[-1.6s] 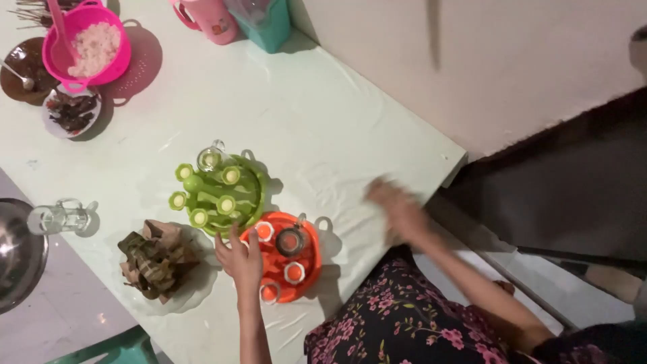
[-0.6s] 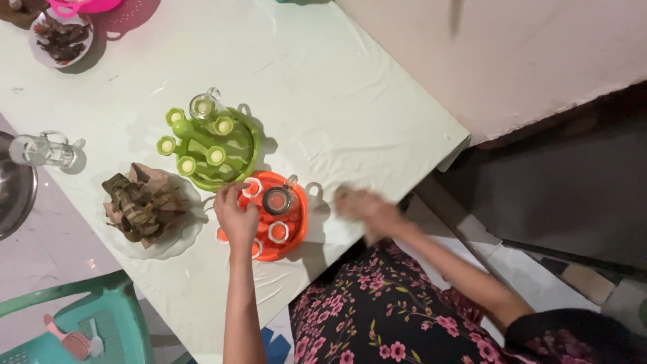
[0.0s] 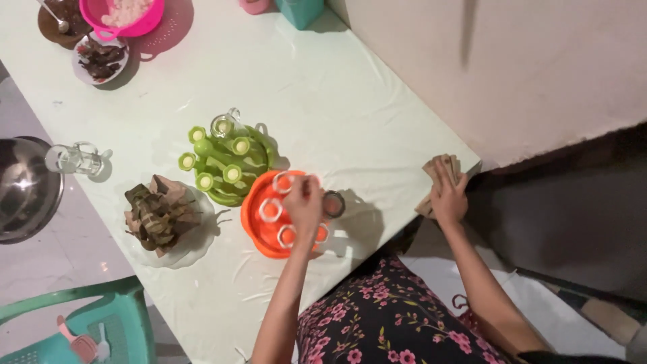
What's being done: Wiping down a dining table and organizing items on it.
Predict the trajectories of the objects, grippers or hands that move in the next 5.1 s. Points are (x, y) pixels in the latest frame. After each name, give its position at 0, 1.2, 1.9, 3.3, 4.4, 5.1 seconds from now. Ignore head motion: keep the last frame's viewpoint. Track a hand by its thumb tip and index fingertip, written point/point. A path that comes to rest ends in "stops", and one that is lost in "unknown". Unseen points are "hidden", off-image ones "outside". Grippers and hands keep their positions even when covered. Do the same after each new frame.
brown wiping cloth: (440, 180) (443, 178) (436, 176) (436, 178) (270, 145) (234, 339)
orange cup rack: (283, 212) (338, 79) stops
green cup rack: (228, 163) (228, 163) (235, 162) (394, 122) (385, 137) (385, 137)
left hand: (313, 178)/(312, 179) (319, 12)/(327, 20) (224, 156)/(212, 142) (400, 117)/(390, 91) outside outside
right hand: (436, 185)/(437, 159) (439, 185)/(440, 161) (432, 180)/(433, 157) (429, 183)/(433, 162) (274, 148)/(257, 132) (236, 342)/(225, 348)

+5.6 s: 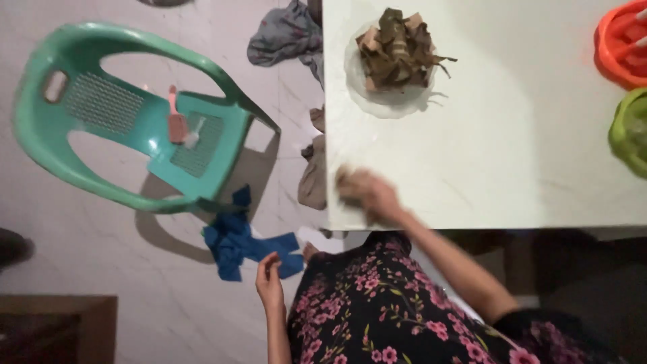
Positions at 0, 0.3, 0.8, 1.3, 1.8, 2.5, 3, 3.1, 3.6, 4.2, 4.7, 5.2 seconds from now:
brown wiping cloth: (354, 190) (379, 173) (306, 167) (434, 118) (291, 120) (364, 159) (373, 164) (375, 158) (375, 158) (376, 159) (376, 155) (375, 161)
glass plate of leaf wrappers: (395, 59) (395, 59) (395, 59) (395, 59) (395, 59) (395, 59) (401, 58) (398, 58) (458, 72) (509, 98) stops
left hand: (274, 261)/(275, 252) (230, 265)/(234, 256) (248, 210)/(253, 203) (253, 167)/(260, 163) (226, 88)/(235, 87) (297, 63)/(308, 64) (368, 6)/(376, 28) (369, 8)/(374, 32) (428, 38)/(434, 54) (424, 52)/(441, 43) outside outside
right hand: (356, 196)/(342, 190) (384, 172)/(377, 168) (310, 178)/(294, 159) (431, 122)/(445, 101) (290, 132)/(294, 106) (354, 160)/(377, 150) (360, 164)/(385, 158) (363, 158)/(386, 149) (360, 160)/(381, 155) (359, 162)/(383, 152) (361, 158)/(385, 149) (360, 163)/(382, 158)

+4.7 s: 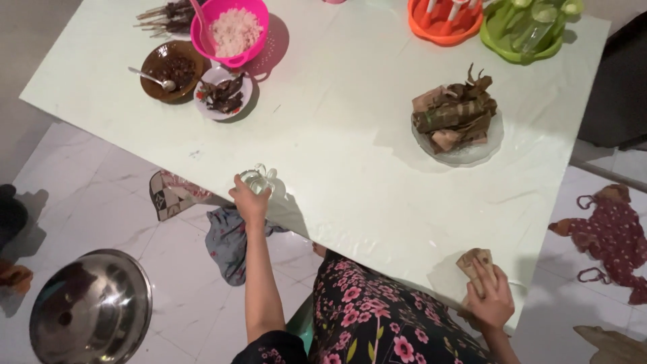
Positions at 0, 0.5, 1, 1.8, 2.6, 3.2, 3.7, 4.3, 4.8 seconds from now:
brown wiping cloth: (476, 268) (474, 268) (476, 265) (480, 265) (368, 245) (348, 182) (267, 203) (206, 166) (283, 215)
clear glass mug: (254, 183) (273, 173) (361, 114) (411, 84) (407, 93) stops
left hand: (273, 191)/(234, 174) (286, 177)/(253, 169) (375, 125)/(351, 102) (424, 95)/(403, 74) (331, 242)/(326, 231) (266, 251)/(266, 246) (205, 233)/(207, 229) (171, 254)/(178, 251) (193, 207)/(187, 185)
right hand: (469, 281)/(477, 258) (468, 281)/(476, 260) (470, 279)/(478, 257) (469, 281)/(474, 256) (378, 252)/(370, 236) (349, 183)/(348, 173) (269, 210)/(264, 197) (206, 172)/(196, 163) (284, 217)/(282, 200)

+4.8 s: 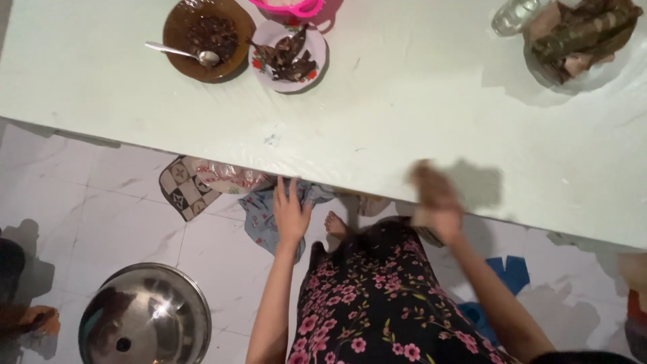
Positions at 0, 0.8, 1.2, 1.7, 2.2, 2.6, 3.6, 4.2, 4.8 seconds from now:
brown wiping cloth: (426, 187) (309, 176) (502, 203) (432, 155) (440, 149) (503, 85) (468, 18) (361, 106) (373, 77)
left hand: (308, 201)/(294, 178) (311, 199)/(302, 167) (310, 200)/(303, 166) (316, 202)/(304, 165) (319, 194)/(303, 165) (330, 195)/(302, 164) (332, 174)/(299, 160) (331, 177)/(301, 167) (331, 177)/(300, 167)
right hand: (426, 189)/(421, 171) (319, 180)/(301, 169) (496, 212)/(509, 198) (434, 162)/(429, 143) (443, 150)/(431, 142) (503, 81)/(520, 58) (466, 19)/outside (368, 107)/(348, 107) (379, 87)/(358, 73)

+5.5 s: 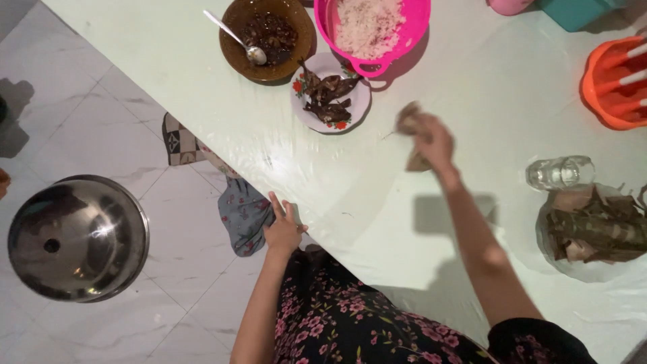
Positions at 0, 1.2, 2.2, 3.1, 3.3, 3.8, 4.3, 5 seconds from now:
brown wiping cloth: (413, 129) (354, 210) (382, 252) (223, 116) (233, 114) (26, 14) (182, 125) (180, 109)
pale green tablecloth: (440, 96) (440, 96) (440, 96) (440, 96) (440, 96) (440, 96) (440, 96) outside
left hand: (305, 225)/(285, 199) (287, 237)/(274, 213) (144, 230)/(132, 205) (103, 185)/(110, 179) (78, 168)/(87, 165) outside outside/(23, 48) outside/(63, 15)
right hand: (417, 136)/(419, 115) (350, 212)/(343, 200) (358, 244)/(369, 249) (174, 106)/(165, 96) (192, 104)/(196, 84) outside (128, 104)/(142, 102) (120, 74)/(138, 66)

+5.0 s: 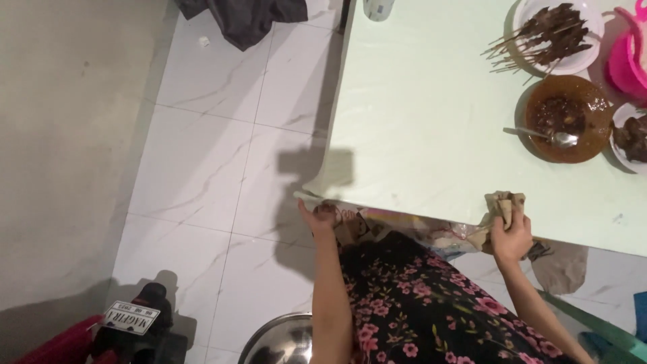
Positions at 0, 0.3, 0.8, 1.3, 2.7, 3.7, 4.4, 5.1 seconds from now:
brown wiping cloth: (501, 213) (499, 213) (456, 211) (316, 194) (376, 126) (376, 126) (376, 126) (369, 114)
plastic bottle with blue cap: (378, 8) (378, 8) (378, 8) (378, 8) (378, 8) (354, 182) (402, 171) (395, 159)
pale green tablecloth: (455, 111) (460, 114) (435, 122) (404, 118) (492, 87) outside (456, 39) (436, 30)
left hand: (296, 194)/(316, 192) (293, 202)/(301, 192) (252, 187)/(260, 180) (202, 177)/(221, 166) (241, 82)/(256, 91) (256, 55)/(270, 75) (262, 87)/(265, 95) (241, 58)/(242, 60)
right hand: (498, 215)/(514, 200) (499, 212)/(514, 200) (452, 209)/(474, 194) (302, 199)/(308, 182) outside (339, 121)/(348, 147) (389, 146)/(402, 163) (329, 108)/(377, 88)

